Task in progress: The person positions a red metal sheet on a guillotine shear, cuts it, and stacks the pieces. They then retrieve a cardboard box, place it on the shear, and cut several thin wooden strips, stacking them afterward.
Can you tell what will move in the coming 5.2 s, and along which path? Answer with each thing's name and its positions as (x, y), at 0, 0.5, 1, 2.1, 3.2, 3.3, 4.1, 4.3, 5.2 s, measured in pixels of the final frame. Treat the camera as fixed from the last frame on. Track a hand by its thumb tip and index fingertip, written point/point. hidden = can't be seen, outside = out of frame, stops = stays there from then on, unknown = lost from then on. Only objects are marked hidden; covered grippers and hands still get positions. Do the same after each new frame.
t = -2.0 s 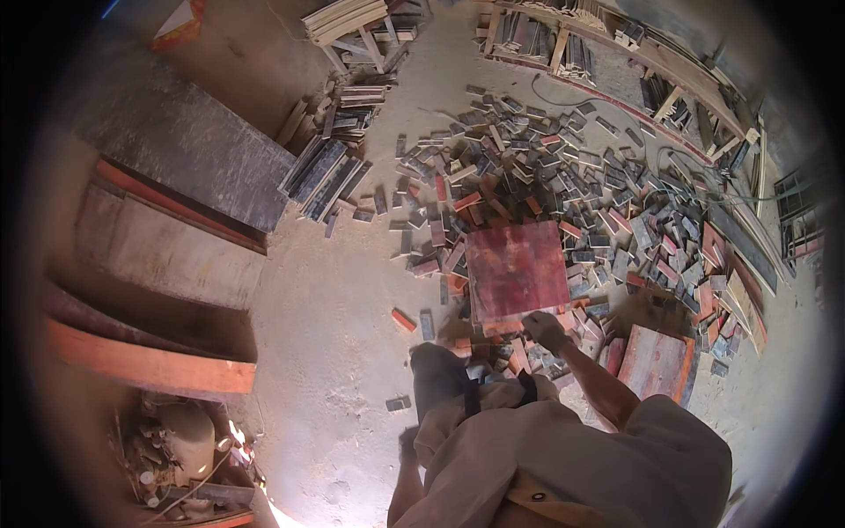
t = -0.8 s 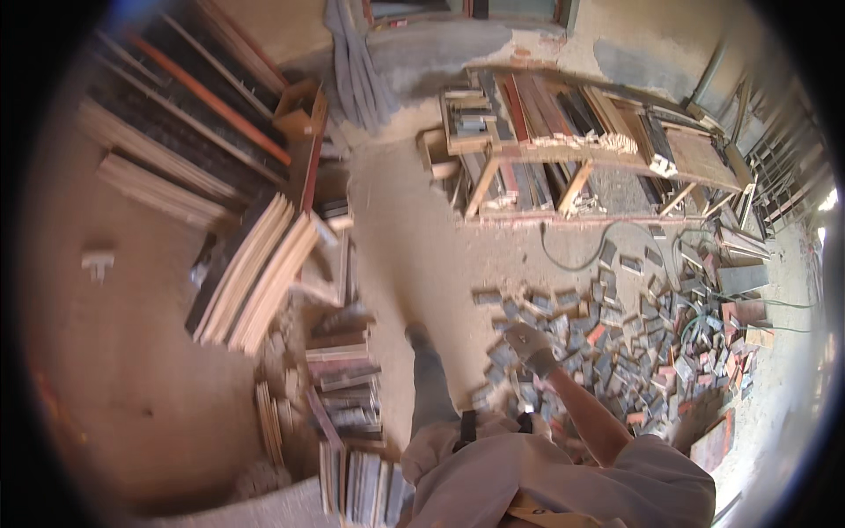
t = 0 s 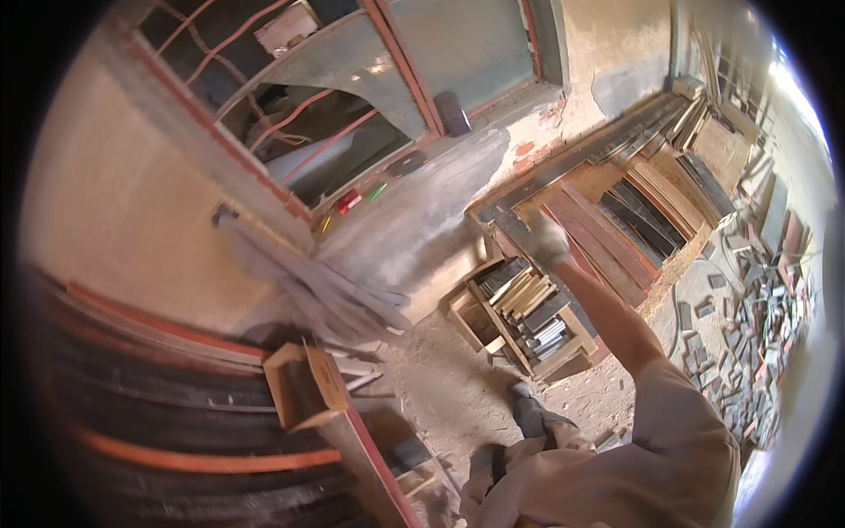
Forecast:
open cardboard box: (471, 317) (471, 317) (471, 317) (471, 317) (459, 344) (448, 350) (631, 430) (689, 468) hidden
left hand: (434, 444)/(441, 447) (401, 294)/(404, 300) (404, 235)/(406, 242) (412, 282)/(413, 290) (446, 345)/(443, 351) (435, 352)/(433, 360) (626, 476)/(610, 472) (690, 506)/(679, 499) unknown
right hand: (513, 230)/(526, 216) (445, 118)/(469, 101) (448, 113)/(467, 98) (450, 143)/(465, 132) (491, 418)/(497, 429) (482, 417)/(487, 429) (648, 469)/(653, 464) (691, 515)/(705, 504) unknown

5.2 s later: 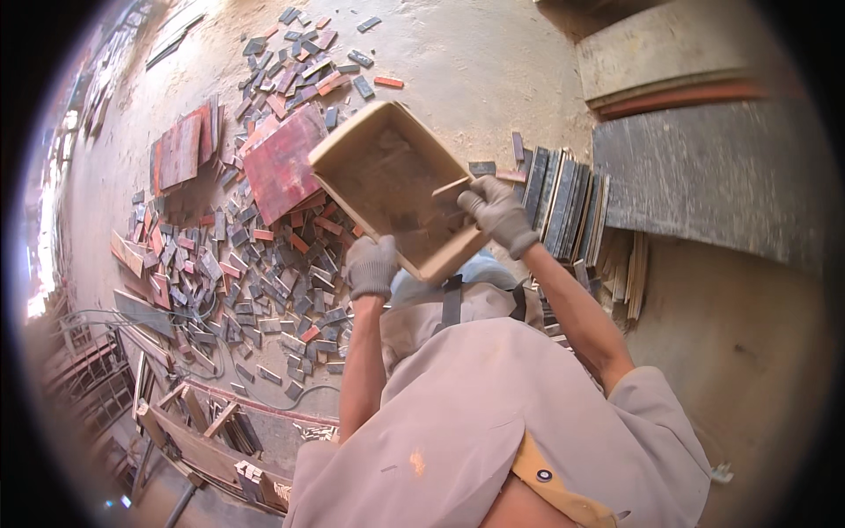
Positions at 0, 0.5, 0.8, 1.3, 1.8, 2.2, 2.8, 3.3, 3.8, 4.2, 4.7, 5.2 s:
open cardboard box: (399, 187) outside outside (216, 11) (202, 16) (170, 25) (129, 65) (97, 91) (94, 72) (107, 49) (126, 19) (134, 11)
small dark wood offcut: (452, 193) outside outside hidden hidden hidden hidden hidden hidden hidden hidden hidden
left hand: (385, 237)/(378, 252) (313, 14)/(313, 30) outside (232, 14)/(237, 13) (216, 20)/(217, 19) (184, 25)/(186, 23) (136, 66)/(139, 64) (101, 88)/(103, 88) (94, 72)/(95, 73) (97, 59)/(99, 60) (97, 77)/(98, 78) unknown
right hand: (459, 192)/(461, 195) outside outside outside outside outside (161, 10)/(163, 10) (130, 41)/(131, 41) (95, 63)/(99, 63) (105, 45)/(106, 47) unknown

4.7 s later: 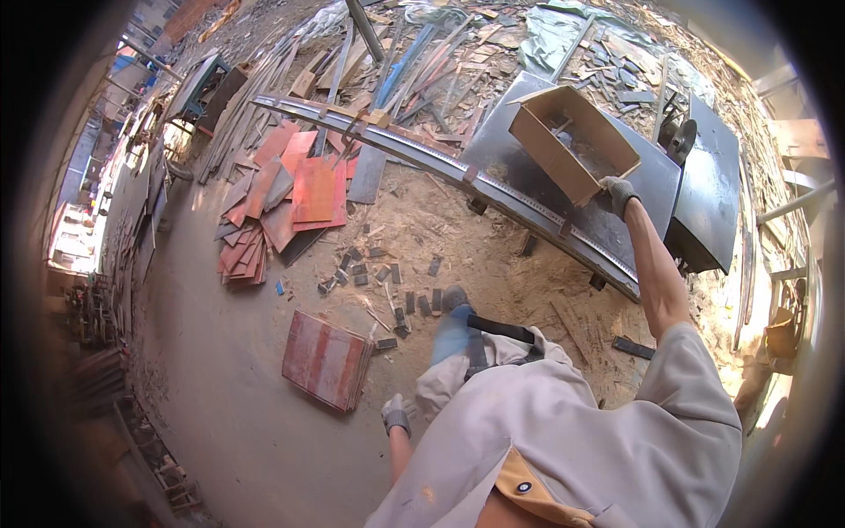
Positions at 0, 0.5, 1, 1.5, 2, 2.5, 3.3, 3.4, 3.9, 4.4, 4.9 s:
open cardboard box: (573, 143) (583, 116) stops
L-shaped wooden stop block: (362, 116) (362, 116) (362, 116) (362, 116) (362, 116) (362, 116) (362, 116) (362, 116) (362, 116) (367, 111) (384, 110)
left hand: (394, 392)/(398, 395) (321, 168)/(322, 167) (355, 104)/(362, 94) (365, 102)/(374, 95) (362, 104)/(371, 96) (355, 105)/(363, 98) (356, 102)/(365, 94) (356, 102)/(365, 94) (355, 106)/(364, 99) (354, 102)/(363, 96) (368, 101)/(375, 94)
right hand: (598, 180)/(596, 184) (479, 125)/(475, 136) (342, 140)/(347, 143) (339, 145)/(340, 158) (354, 149)/(341, 142) (350, 167)/(346, 168) (345, 141)/(351, 143) (341, 141)/(346, 144) (340, 137)/(346, 144) (347, 137)/(350, 139) (362, 143)/(371, 146)

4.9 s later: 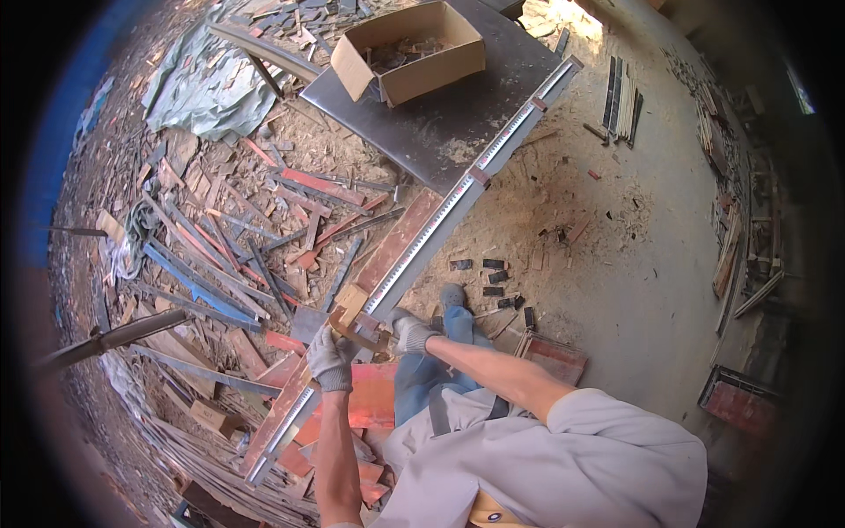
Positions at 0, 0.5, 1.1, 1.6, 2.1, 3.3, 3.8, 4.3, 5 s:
L-shaped wooden stop block: (343, 317) (345, 302) (377, 308) (440, 357) (430, 218) (509, 103) (514, 109) (518, 111) (521, 111)
metal C-clamp: (360, 337) (361, 334) (369, 335) (464, 263) (487, 139) (630, 77) (609, 90) (579, 86) (562, 96)
left hand: (342, 339)/(329, 326) (347, 324)/(333, 308) (370, 323)/(351, 304) (434, 330)/(424, 321) (451, 142)/(442, 144) (549, 81)/(543, 70) (560, 81)/(549, 74) stops
right hand: (399, 348)/(399, 337) (401, 341)/(398, 327) (412, 304)/(403, 294) (476, 133)/(491, 145) (528, 67)/(531, 76) (638, 95)/(635, 88) (623, 106)/(618, 105) (595, 101)/(589, 100) (577, 111)/(574, 114)

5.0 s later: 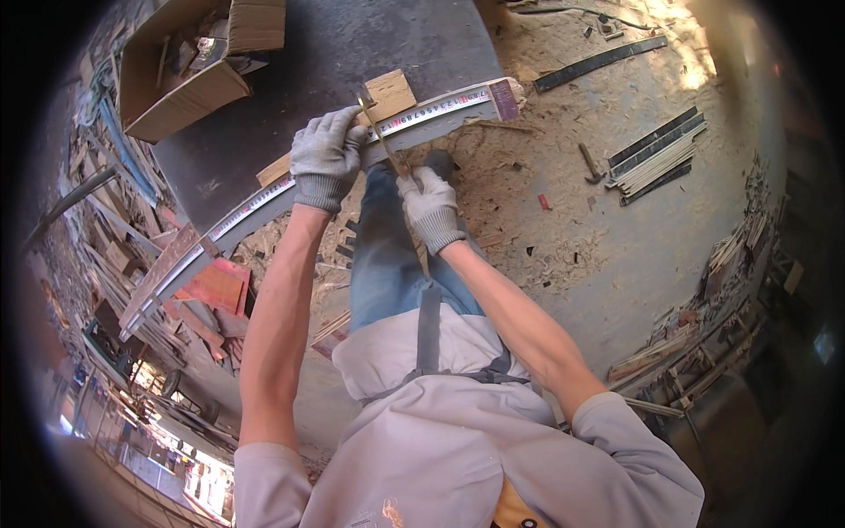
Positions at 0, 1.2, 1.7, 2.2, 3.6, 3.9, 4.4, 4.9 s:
L-shaped wooden stop block: (354, 120) (350, 125) (351, 125) (349, 121) (341, 152) (347, 167) (352, 167) (355, 161)
metal C-clamp: (385, 143) (392, 146) (397, 146) (394, 144) (418, 163) (439, 169) (443, 156) (444, 158)
left hand: (361, 127)/(356, 109) (360, 129)/(357, 108) (360, 131)/(360, 106) (360, 128)/(360, 102) (361, 161)/(354, 135) (408, 195)/(375, 154) (414, 219)/(377, 161) (415, 216)/(377, 158)
right hand: (399, 179)/(401, 176) (412, 204)/(417, 190) (429, 209)/(413, 208) (422, 211)/(405, 219) (444, 233)/(444, 222) (459, 230)/(453, 222) (457, 223)/(449, 235) (431, 226)/(450, 206)

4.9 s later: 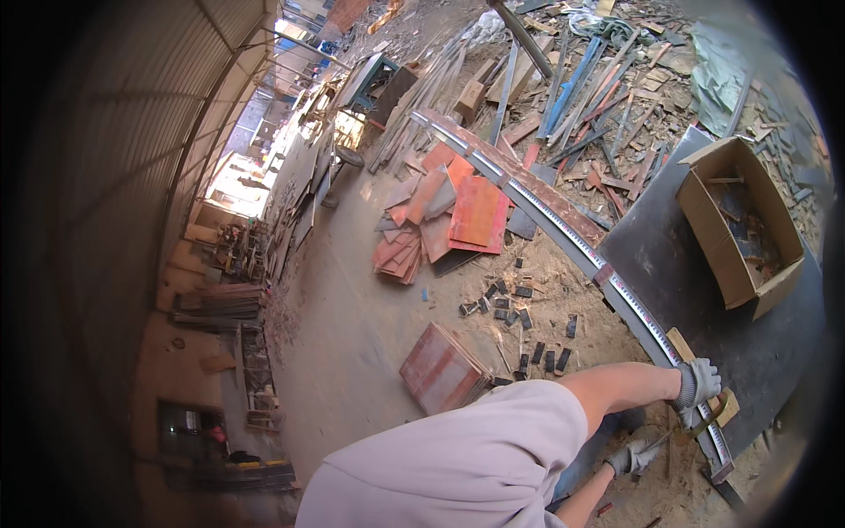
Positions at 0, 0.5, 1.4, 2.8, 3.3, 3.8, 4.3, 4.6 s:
left hand: (680, 430)/(708, 392) (684, 427)/(709, 391) (687, 438)/(714, 401) (450, 309)/(455, 314) (464, 337)/(466, 338) (456, 298)/(460, 302) (463, 325)/(463, 327) (382, 370)/(380, 373)
right hand: (650, 434)/(661, 440) (668, 444)/(663, 437) (669, 454)/(666, 446) (588, 260)/(593, 250) (584, 262)/(592, 260) (581, 260)/(592, 262) (584, 258)/(593, 263) (586, 261)/(596, 267)

